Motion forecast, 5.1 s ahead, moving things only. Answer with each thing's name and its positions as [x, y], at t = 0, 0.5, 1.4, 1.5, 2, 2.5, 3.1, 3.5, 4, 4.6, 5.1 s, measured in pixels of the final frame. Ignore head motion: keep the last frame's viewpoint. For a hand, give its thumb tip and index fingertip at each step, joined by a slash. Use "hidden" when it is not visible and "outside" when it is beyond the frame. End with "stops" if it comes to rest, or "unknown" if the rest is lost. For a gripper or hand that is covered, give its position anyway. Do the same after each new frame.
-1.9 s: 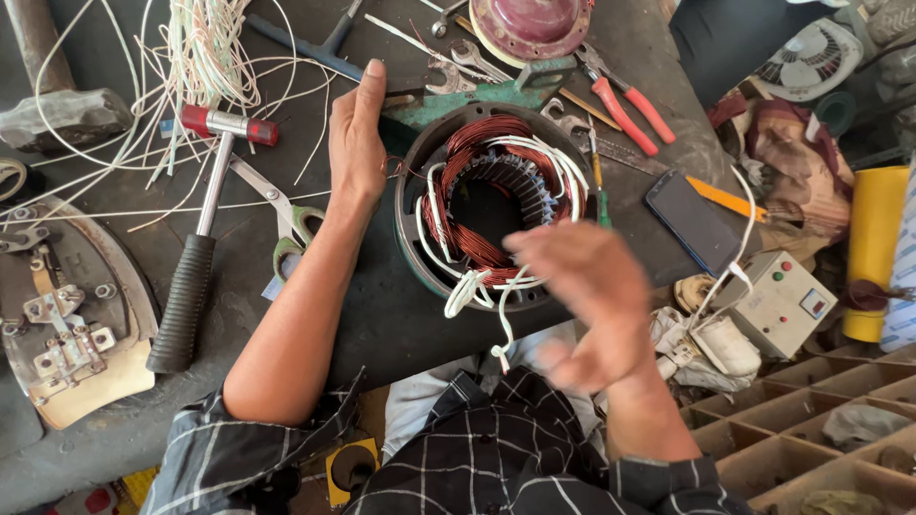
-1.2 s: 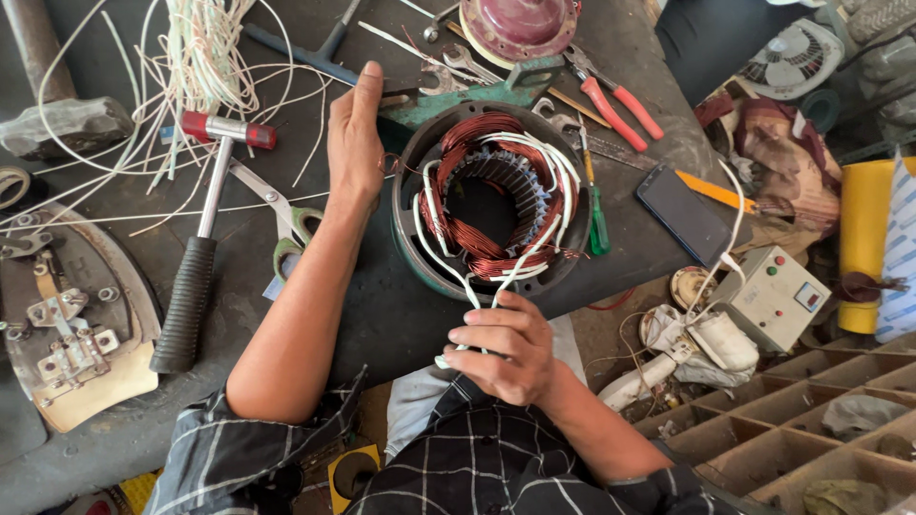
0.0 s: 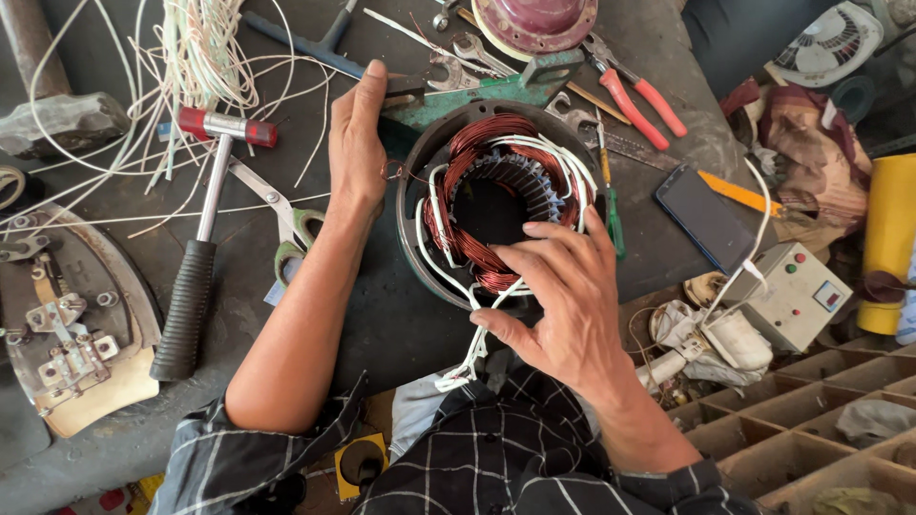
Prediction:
green motor stator housing with copper windings: [495, 200] [499, 211] [516, 259] [518, 264] [544, 260] [540, 260] [526, 249] [498, 222] [479, 214] [491, 215] [489, 212]
left hand: [370, 71]/[409, 101] [378, 87]/[410, 100] [380, 181]/[415, 135] [386, 188]/[422, 139] [381, 186]/[417, 135] [377, 176]/[410, 126] [366, 154]/[402, 111] [348, 107]/[384, 89] [332, 87]/[374, 97] [340, 124]/[351, 97] [372, 191]/[397, 140]
right hand: [469, 318]/[503, 250] [515, 338]/[551, 275] [516, 395]/[552, 364] [517, 394]/[551, 366] [549, 390]/[562, 386] [566, 332]/[582, 331] [555, 298]/[580, 290] [549, 284]/[565, 271] [539, 265]/[547, 251] [538, 244]/[549, 230] [539, 243]/[552, 227]

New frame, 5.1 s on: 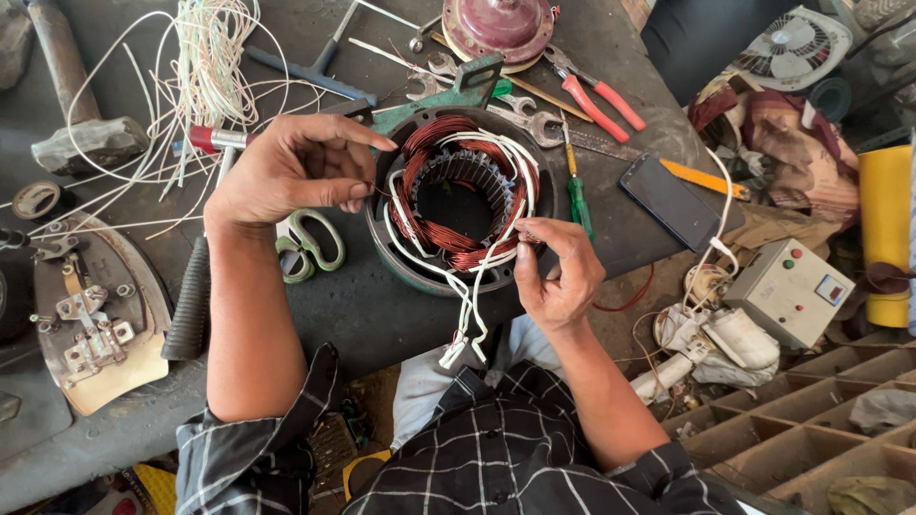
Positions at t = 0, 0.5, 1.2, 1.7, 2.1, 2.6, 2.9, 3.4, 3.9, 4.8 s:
left hand: [364, 198]/[384, 151] [370, 170]/[381, 118] [377, 184]/[378, 138] [381, 193]/[384, 147] [395, 192]/[395, 138] [402, 177]/[402, 119] [409, 166]/[412, 108] [419, 151]/[421, 94] [418, 149]/[420, 94] [426, 155]/[424, 98]
right hand: [523, 240]/[533, 223] [519, 246]/[534, 226] [513, 270]/[524, 261] [501, 300]/[536, 299] [506, 295]/[540, 287] [554, 267]/[576, 243] [532, 293]/[544, 288] [495, 330]/[512, 308] [610, 273]/[614, 250] [621, 289]/[610, 271]

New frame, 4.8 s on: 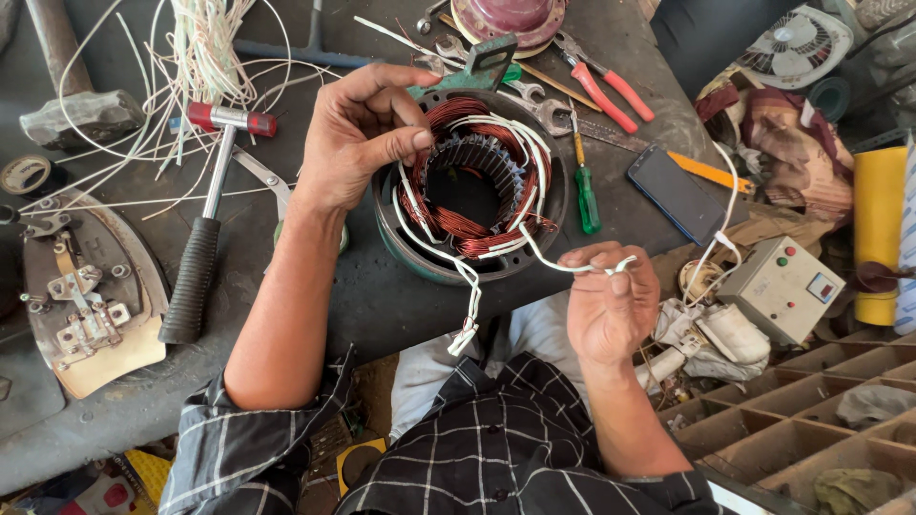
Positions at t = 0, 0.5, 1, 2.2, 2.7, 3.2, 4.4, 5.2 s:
left hand: [431, 141]/[430, 82] [417, 132]/[411, 72] [402, 173]/[402, 105] [379, 242]/[394, 102] [382, 211]/[391, 151] [364, 213]/[361, 140] [364, 277]/[323, 214] [370, 269]/[336, 223]
right hand: [623, 282]/[612, 263] [616, 288]/[601, 263] [531, 368]/[536, 293] [433, 183]/[433, 144] [420, 193]/[421, 157] [421, 202]/[423, 168] [436, 243]/[440, 225] [421, 199]/[426, 182]

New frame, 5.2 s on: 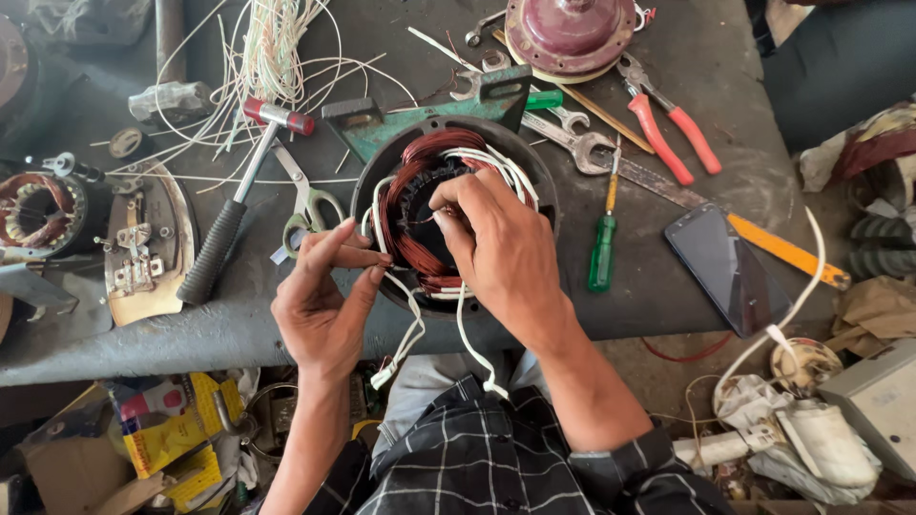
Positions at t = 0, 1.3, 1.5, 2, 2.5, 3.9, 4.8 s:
left hand: [383, 270]/[352, 222] [396, 251]/[349, 199] [390, 209]/[350, 148] [417, 162]/[402, 79] [439, 192]/[456, 117] [404, 308]/[435, 233] [405, 178]/[413, 116]
right hand: [438, 213]/[443, 199] [420, 156]/[420, 106] [469, 185]/[474, 158] [523, 165]/[508, 149] [528, 233]/[526, 216] [541, 365]/[553, 330] [586, 303]/[606, 253]

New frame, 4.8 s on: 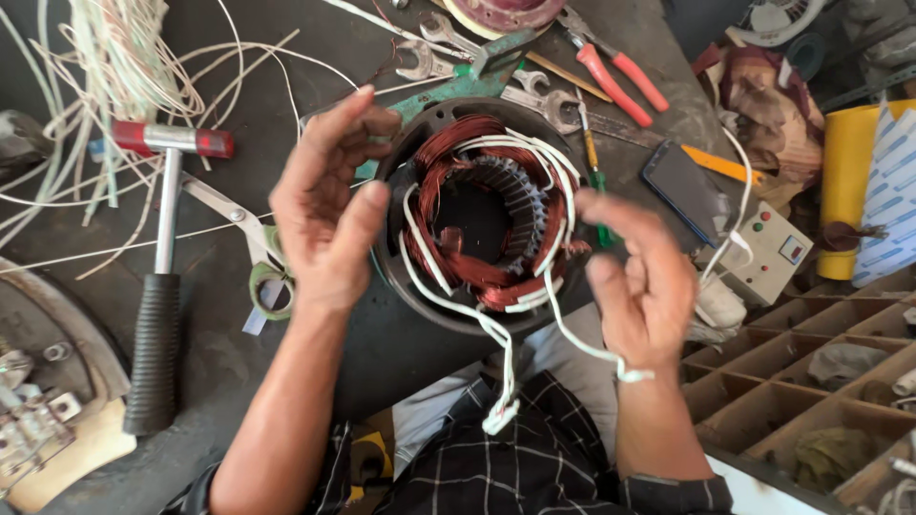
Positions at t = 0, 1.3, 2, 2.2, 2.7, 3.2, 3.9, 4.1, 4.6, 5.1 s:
green motor stator housing with copper windings: [481, 215] [449, 213] [446, 212] [468, 239] [465, 272] [454, 265] [469, 288] [466, 277] [462, 274] [454, 259]
left hand: [384, 184]/[365, 107] [267, 134]/[291, 105] [270, 141]/[291, 109] [274, 203]/[307, 144] [273, 291]/[319, 95] [337, 239]/[332, 74] [365, 268]/[337, 85] [358, 255]/[333, 72] [347, 252]/[329, 74] [330, 233]/[312, 74]
right hand: [600, 261]/[599, 208] [569, 268]/[574, 192] [539, 204]/[530, 135] [568, 234]/[561, 156] [574, 280]/[559, 172] [570, 268]/[542, 153] [541, 360]/[543, 347] [533, 377]/[544, 368] [455, 403]/[459, 377] [457, 398]/[462, 394]

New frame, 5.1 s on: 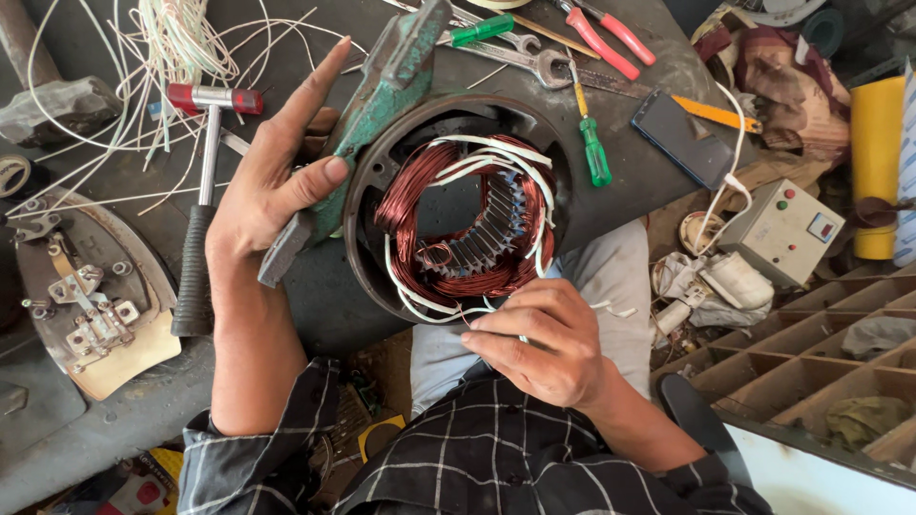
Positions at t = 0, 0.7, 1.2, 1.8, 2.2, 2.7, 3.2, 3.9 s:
green motor stator housing with copper windings: [458, 210] [443, 198] [428, 179] [427, 184] [433, 180] [434, 178] [434, 180] [445, 204]
left hand: [345, 179]/[330, 50] [332, 160]/[322, 49] [308, 120]/[321, 65] [291, 108]/[313, 78] [305, 110]/[339, 77] [313, 102]/[344, 75] [314, 105]/[341, 66] [316, 200]/[342, 74]
right hand: [466, 346]/[468, 338] [461, 330]/[461, 326] [460, 284]/[458, 275] [480, 268]/[481, 252] [519, 222]/[519, 196] [436, 189]/[396, 101] [443, 182]/[435, 153] [502, 284]/[496, 246]

